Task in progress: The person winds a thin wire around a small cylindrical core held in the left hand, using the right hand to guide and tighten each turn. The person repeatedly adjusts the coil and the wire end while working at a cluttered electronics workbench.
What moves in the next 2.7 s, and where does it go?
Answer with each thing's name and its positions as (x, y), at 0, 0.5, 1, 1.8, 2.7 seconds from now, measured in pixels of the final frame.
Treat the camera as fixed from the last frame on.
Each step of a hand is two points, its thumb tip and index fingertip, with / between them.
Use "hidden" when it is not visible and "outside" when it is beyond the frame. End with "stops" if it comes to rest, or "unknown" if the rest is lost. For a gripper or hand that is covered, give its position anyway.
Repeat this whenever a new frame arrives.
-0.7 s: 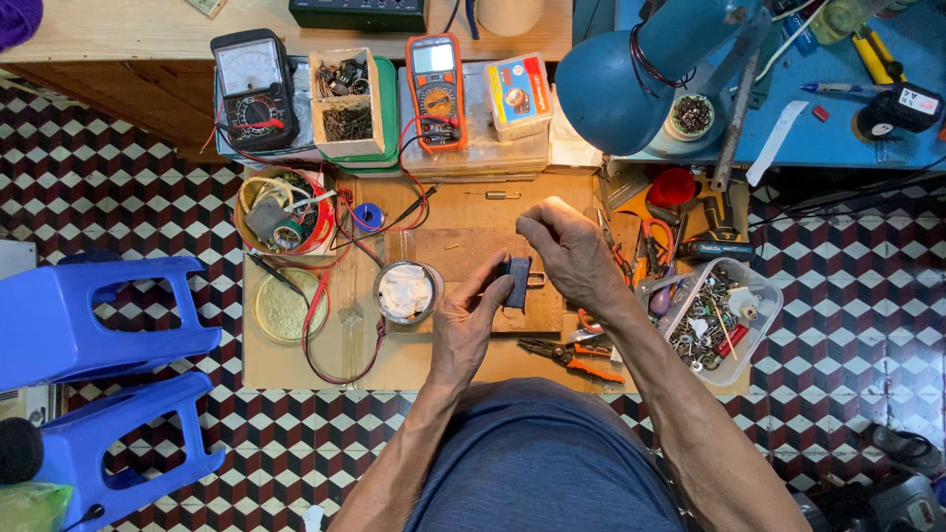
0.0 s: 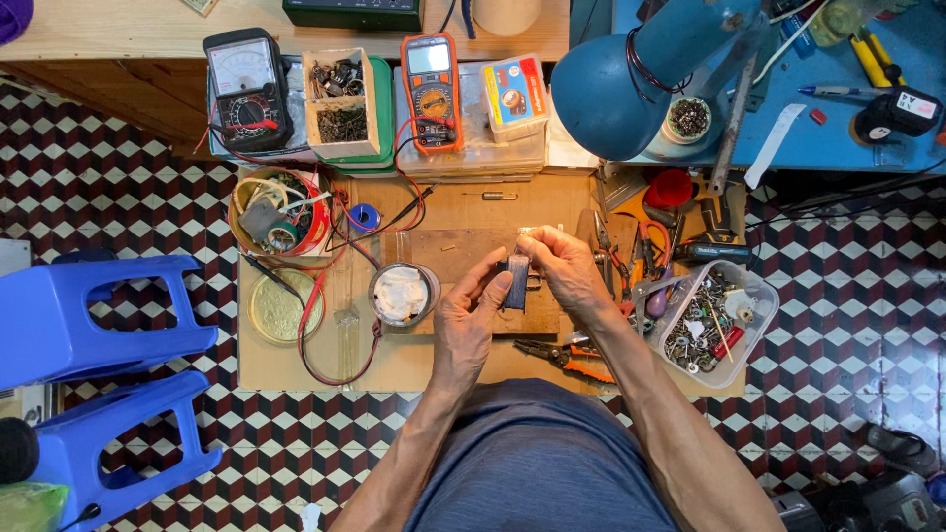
small dark coil core: (516, 282) (523, 288) (520, 280) (505, 261) (511, 280)
thin winding wire: (520, 251) (526, 246) (521, 251) (506, 293) (512, 252)
left hand: (507, 280)/(504, 251) (514, 286)/(509, 257) (509, 277)/(508, 251) (493, 259)/(486, 233) (503, 280)/(494, 252)
right hand: (523, 239)/(516, 251) (532, 218)/(529, 229) (518, 244)/(511, 258) (513, 308)/(510, 315) (514, 240)/(521, 249)

